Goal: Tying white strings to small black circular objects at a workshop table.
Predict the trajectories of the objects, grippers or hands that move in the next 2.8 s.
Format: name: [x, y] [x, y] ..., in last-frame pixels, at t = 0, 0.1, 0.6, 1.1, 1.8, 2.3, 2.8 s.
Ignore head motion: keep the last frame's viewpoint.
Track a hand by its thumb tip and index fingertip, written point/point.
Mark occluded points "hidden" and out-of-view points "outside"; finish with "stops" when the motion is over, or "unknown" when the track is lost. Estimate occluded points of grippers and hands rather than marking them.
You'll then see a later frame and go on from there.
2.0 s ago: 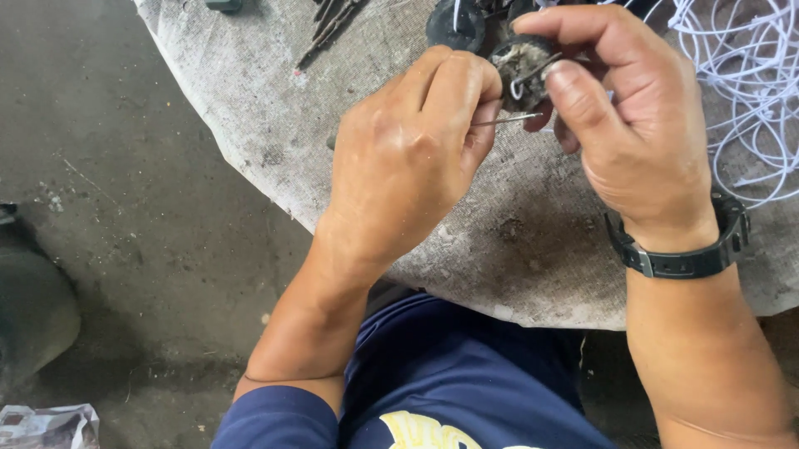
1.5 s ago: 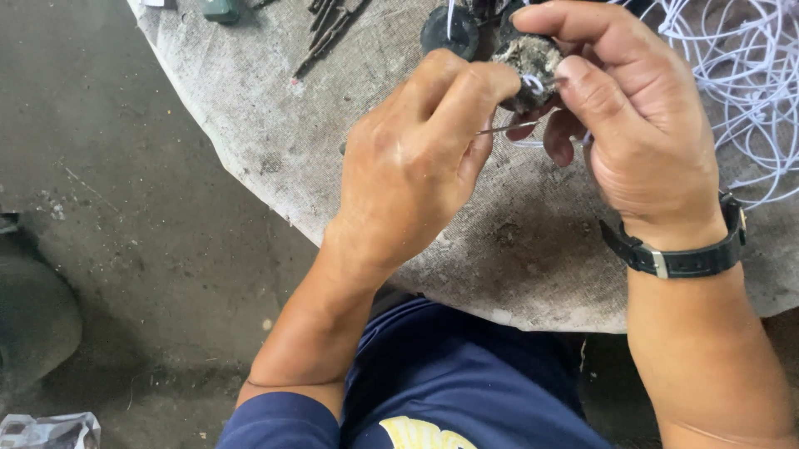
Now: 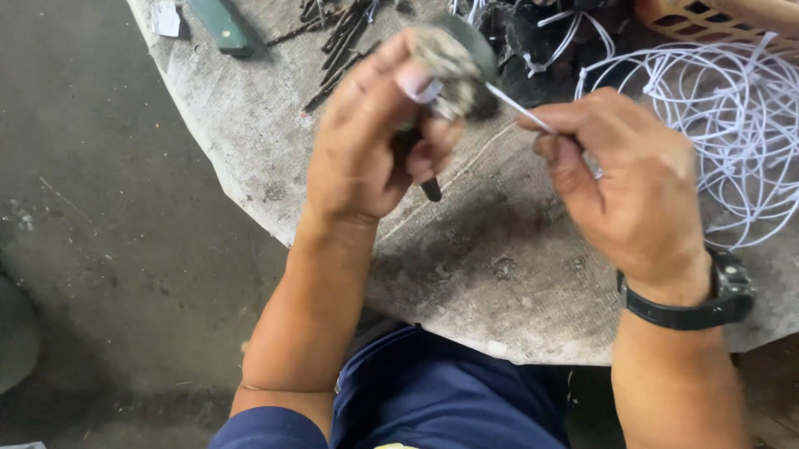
black round cap: [452, 69] [394, 37] outside outside outside stops
knotted white string loop: [514, 107] [495, 83] hidden hidden hidden hidden hidden
dark-handled awl: [418, 168] [401, 165] [293, 111] [426, 22] outside hidden hidden
left hand: [428, 76]/[452, 67] [379, 54]/[402, 66] [193, 35]/[264, 29] unknown
right hand: [539, 141]/[525, 118] [557, 123]/[552, 106] [643, 92]/[642, 31] [732, 83]/[745, 10] [600, 84]/[610, 36] outside unknown

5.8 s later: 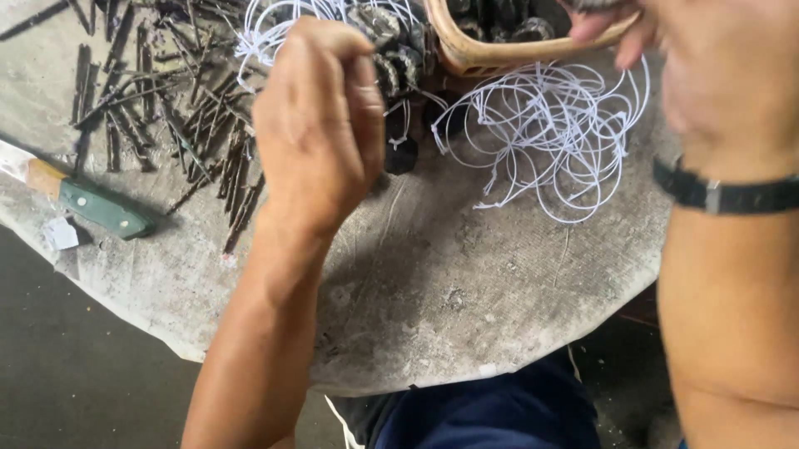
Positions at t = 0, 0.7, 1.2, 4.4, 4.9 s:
black round cap: [597, 5] [505, 121] [495, 127] [421, 60] [502, 117]
left hand: [345, 57]/[362, 61] [468, 138]/[465, 132] [482, 164]/[470, 147] [395, 108]/[396, 70] [474, 139]/[489, 120]
right hand: outside [519, 146]/[537, 117] [502, 177]/[523, 135] unknown

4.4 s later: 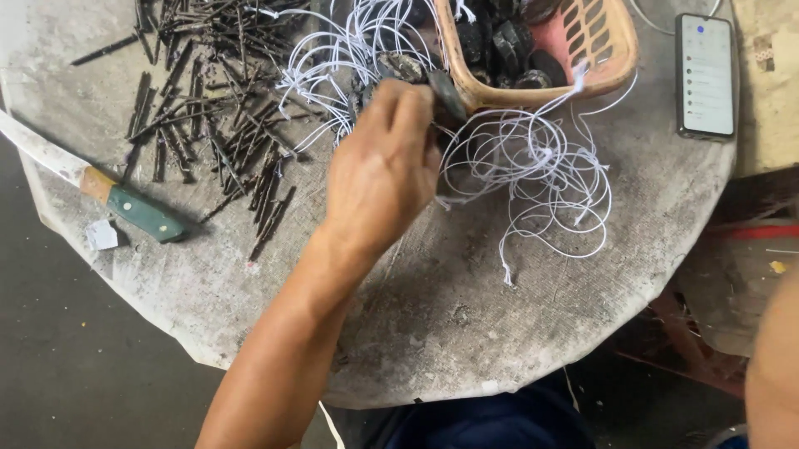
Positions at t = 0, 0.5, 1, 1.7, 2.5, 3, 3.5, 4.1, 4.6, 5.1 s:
black round cap: [447, 97] [516, 144] [500, 137] [449, 98] [480, 121] [489, 117] [483, 128] [477, 117] [487, 127] [490, 121]
knotted white string loop: hidden [674, 152] [571, 174] [543, 90] [525, 124] [532, 130] [549, 103] [545, 135] [547, 127] [559, 133]
left hand: [422, 136]/[426, 104] [492, 160]/[506, 145] [496, 163]/[504, 151] [450, 118]/[461, 132] [471, 145]/[465, 145] [467, 149]/[486, 130] [471, 149]/[462, 160] [457, 142]/[458, 157] [475, 150]/[471, 151] [464, 155]/[468, 137]

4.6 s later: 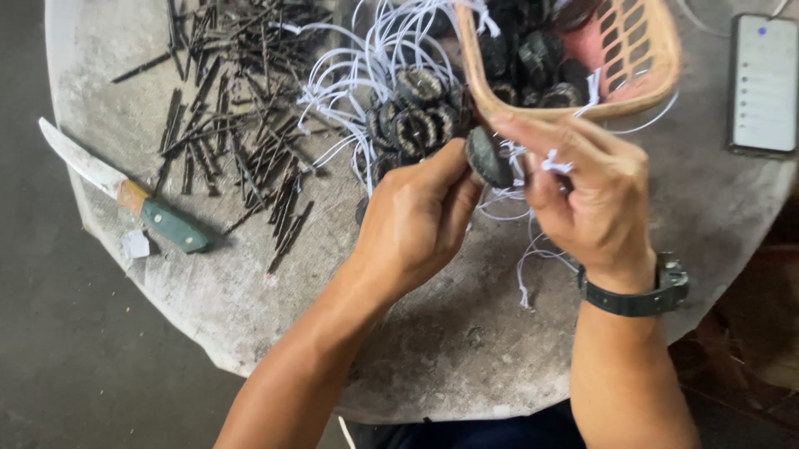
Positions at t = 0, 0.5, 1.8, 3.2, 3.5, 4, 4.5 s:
black round cap: [488, 158] [493, 151] outside [582, 195] [555, 202] [616, 252] [630, 223]
knotted white string loop: [549, 163] [560, 173] hidden hidden hidden hidden [660, 198]
left hand: [477, 179]/[473, 180] [470, 180]/[475, 160] outside [549, 198]/[548, 195] [525, 212]/[501, 231] [549, 253]/[548, 253] [550, 249]/[576, 234]
right hand: [529, 169]/[497, 122] [523, 179]/[516, 118] [557, 34]/outside [595, 225]/[627, 170] [535, 242]/[568, 174] [589, 277]/[599, 223] [600, 260]/[603, 199]

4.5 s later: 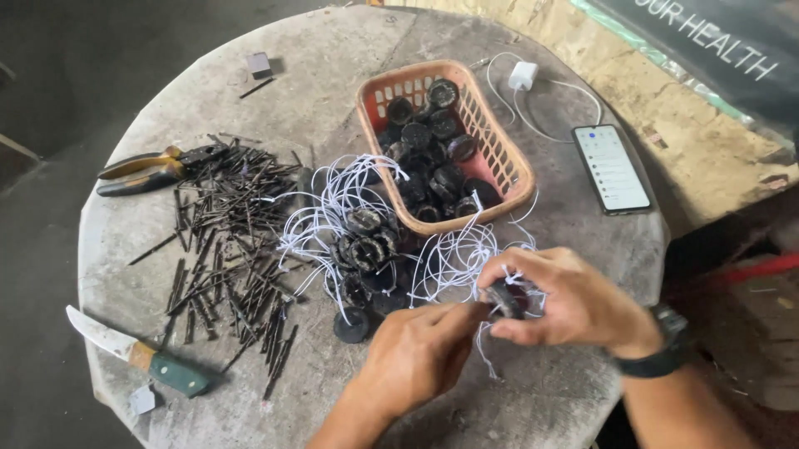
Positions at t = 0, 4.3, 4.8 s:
left hand: [469, 331]/[481, 316] [492, 341]/[492, 333] [451, 324]/[448, 322]

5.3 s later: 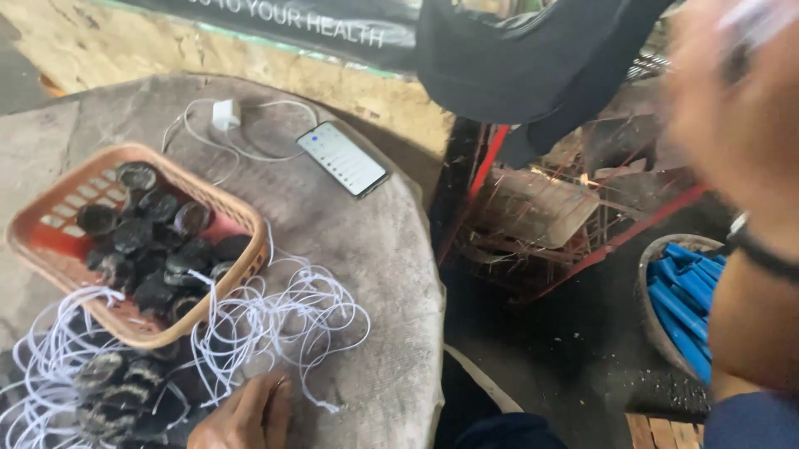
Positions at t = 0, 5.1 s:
left hand: [283, 383]/[283, 382] [280, 386]/[279, 398]
right hand: [699, 43]/[715, 4] outside

